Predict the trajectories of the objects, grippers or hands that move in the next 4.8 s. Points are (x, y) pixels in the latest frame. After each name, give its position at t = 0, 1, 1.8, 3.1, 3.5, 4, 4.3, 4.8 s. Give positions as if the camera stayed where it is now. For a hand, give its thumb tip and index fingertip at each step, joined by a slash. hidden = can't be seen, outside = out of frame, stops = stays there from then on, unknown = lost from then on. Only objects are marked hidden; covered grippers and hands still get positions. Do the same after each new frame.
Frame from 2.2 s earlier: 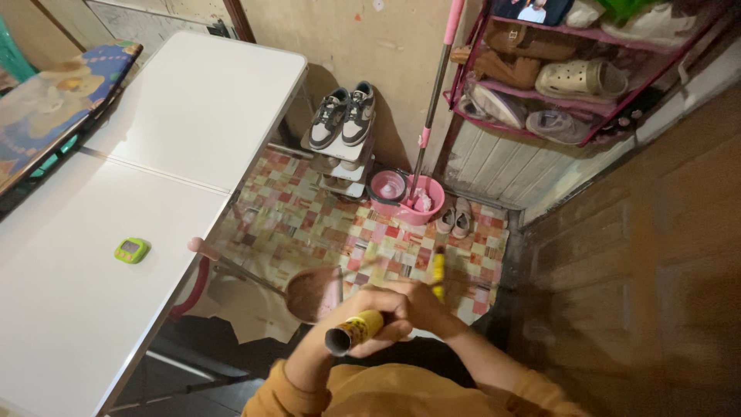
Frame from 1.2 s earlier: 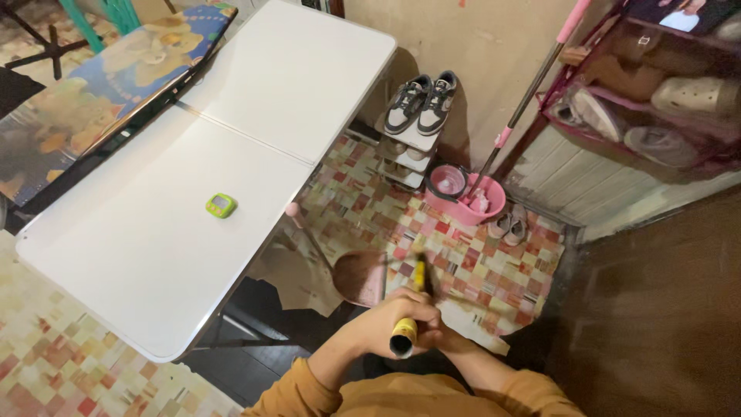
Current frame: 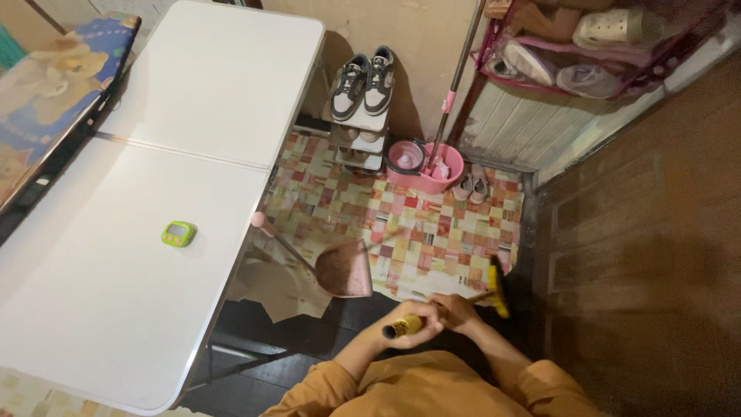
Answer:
yellow leopard-print broom: (433, 314) (405, 259) (436, 266) (467, 266) (481, 269) (421, 268) (396, 280) (310, 317)
left hand: (439, 330)/(431, 333) (407, 268)/(399, 275) (439, 270)/(431, 276) (482, 272)/(475, 274) (491, 282)/(484, 285) (452, 274)/(449, 273) (427, 282)/(421, 279) (322, 294)/(325, 300)
right hand: (424, 311)/(425, 305) (398, 262)/(393, 256) (425, 266)/(422, 263) (455, 269)/(453, 269) (464, 273)/(458, 268) (407, 268)/(396, 265) (426, 283)/(421, 286) (329, 264)/(315, 246)

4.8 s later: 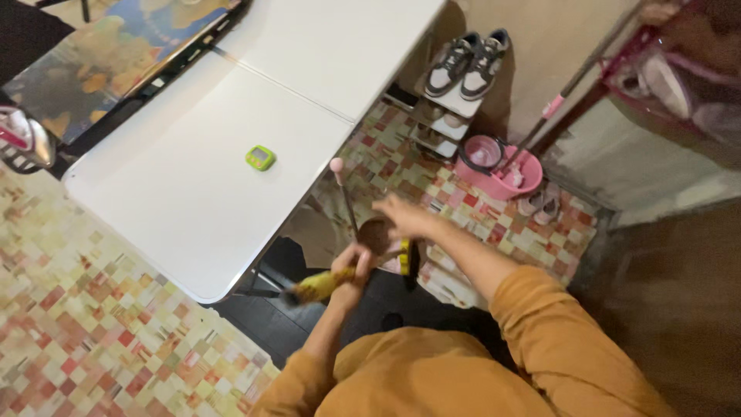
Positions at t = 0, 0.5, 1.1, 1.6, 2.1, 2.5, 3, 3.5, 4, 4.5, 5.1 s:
yellow leopard-print broom: (353, 271) (265, 348) (251, 311) (380, 239) (469, 229) (493, 219) (499, 218) (517, 233) (432, 261) (500, 299) (631, 307)
pink long-handled dustpan: (366, 235) (365, 244) (380, 233) (467, 241) (562, 249) (563, 257) (550, 257) stops
left hand: (371, 254)/(370, 261) (212, 380)/(232, 359) (271, 305)/(271, 300) (405, 232)/(399, 235) (485, 229)/(478, 227) (506, 223)/(500, 222) (516, 224)/(507, 223) (505, 250)/(501, 230) (422, 270)/(423, 252) (474, 300)/(480, 281) (594, 310)/(592, 290)
right hand: (381, 230)/(373, 209) (339, 188)/(326, 168) (439, 180)/(440, 165) (647, 183)/(672, 185) outside outside outside (595, 247)/(570, 222) (486, 254)/(477, 248) (562, 328)/(550, 320) (714, 343)/(695, 313)

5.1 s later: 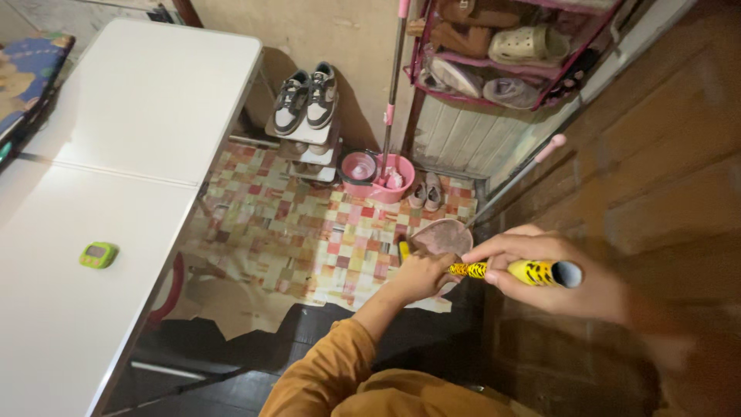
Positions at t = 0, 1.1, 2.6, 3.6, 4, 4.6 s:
yellow leopard-print broom: (463, 269) (401, 288) (340, 306) (424, 299) (305, 330) (353, 321)
left hand: (458, 280)/(452, 262) (397, 299)/(399, 281) (341, 315)/(334, 304) (427, 307)/(424, 286) (311, 340)/(303, 323) (358, 329)/(350, 312)
right hand: (492, 282)/(472, 262) (437, 301)/(424, 297) (381, 308)/(368, 304) (457, 339)/(426, 320) (347, 322)/(326, 315) (381, 344)/(366, 350)

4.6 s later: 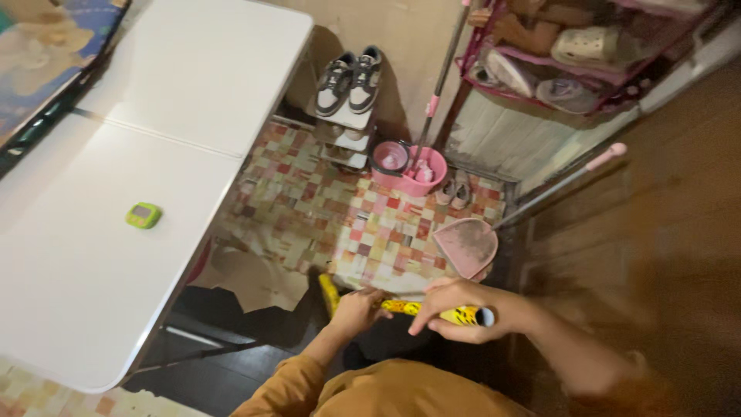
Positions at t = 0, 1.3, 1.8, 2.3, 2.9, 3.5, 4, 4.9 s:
yellow leopard-print broom: (394, 306) (357, 303) (361, 305) (474, 299) (458, 285) (327, 310) (396, 309) (386, 307)
left hand: (390, 316)/(383, 298) (350, 314)/(347, 298) (358, 318)/(353, 300) (462, 304)/(465, 287) (444, 296)/(443, 276) (327, 324)/(321, 308) (399, 319)/(397, 300) (388, 319)/(390, 300)
right hand: (434, 330)/(419, 334) (413, 295)/(398, 292) (402, 312)/(388, 313) (508, 342)/(489, 338) (513, 311)/(490, 306) (365, 308)/(353, 307) (413, 351)/(394, 353) (438, 341)/(417, 328)

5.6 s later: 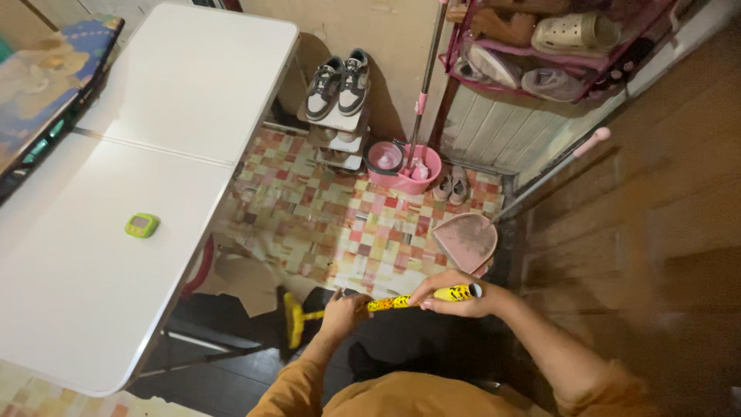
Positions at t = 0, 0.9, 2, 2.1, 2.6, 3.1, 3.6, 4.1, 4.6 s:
yellow leopard-print broom: (379, 305) (485, 299) (435, 301) (457, 299) (469, 325) (344, 342) (329, 346) (413, 336) (437, 318)
left hand: (372, 313)/(370, 300) (474, 300)/(475, 282) (424, 309)/(417, 297) (445, 304)/(439, 292) (460, 316)/(457, 299) (344, 347)/(340, 332) (333, 343)/(328, 334) (415, 331)/(413, 316) (440, 311)/(439, 295)
right hand: (427, 307)/(414, 304) (494, 367)/(476, 357) (479, 301)/(468, 298) (499, 307)/(488, 304) (471, 405)/(454, 395) (385, 332)/(370, 315) (355, 343)/(344, 338) (424, 378)/(408, 375) (414, 390)/(389, 381)

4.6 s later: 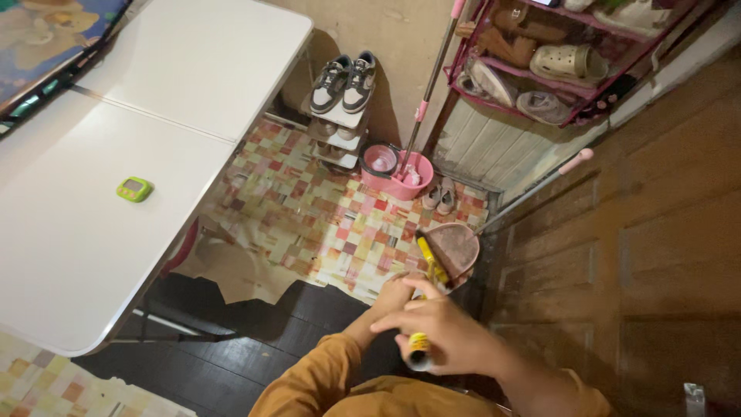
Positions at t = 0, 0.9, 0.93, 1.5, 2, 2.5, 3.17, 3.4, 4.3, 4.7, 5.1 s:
yellow leopard-print broom: (424, 298) (301, 334) (302, 331) (411, 304) (450, 301) (372, 323) (331, 326) (379, 320) (441, 307) (337, 318) (308, 317)
left hand: (422, 300)/(422, 285) (299, 340)/(297, 327) (301, 339)/(299, 326) (405, 310)/(407, 294) (441, 304)/(447, 289) (365, 334)/(364, 318) (329, 332)/(332, 314) (375, 324)/(376, 309) (429, 312)/(431, 296) (329, 328)/(328, 313) (305, 324)/(304, 311)
right hand: (403, 347)/(381, 335) (338, 320)/(330, 320) (338, 320)/(330, 321) (427, 322)/(418, 323) (444, 336)/(434, 324) (435, 313)/(417, 296) (357, 331)/(346, 331) (398, 343)/(386, 345) (472, 328)/(465, 322) (406, 292)/(396, 291) (342, 306)/(334, 308)

